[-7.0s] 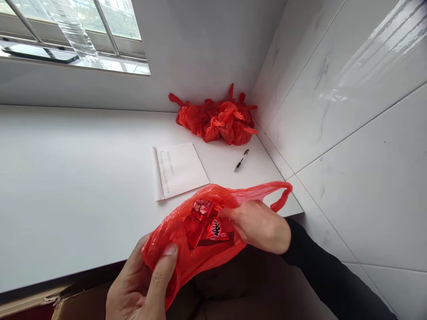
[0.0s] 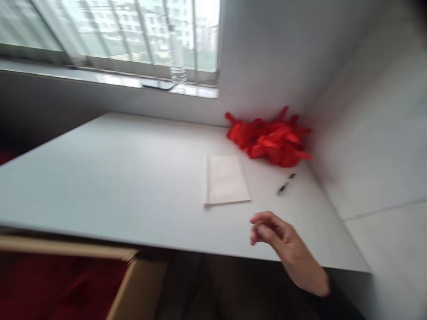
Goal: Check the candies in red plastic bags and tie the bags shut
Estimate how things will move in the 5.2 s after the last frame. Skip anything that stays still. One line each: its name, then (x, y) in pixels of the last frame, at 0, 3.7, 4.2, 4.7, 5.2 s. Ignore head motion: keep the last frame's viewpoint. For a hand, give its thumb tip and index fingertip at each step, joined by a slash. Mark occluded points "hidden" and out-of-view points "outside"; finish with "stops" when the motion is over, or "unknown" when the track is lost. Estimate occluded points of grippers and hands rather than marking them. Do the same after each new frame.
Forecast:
red plastic bag of candies: hidden (260, 237) (248, 239) (250, 240) (238, 239)
right hand: (261, 226)/(253, 224) (261, 262)/(248, 259) (273, 242)/(260, 218) (271, 241)/(264, 231) (290, 252)/(263, 232)

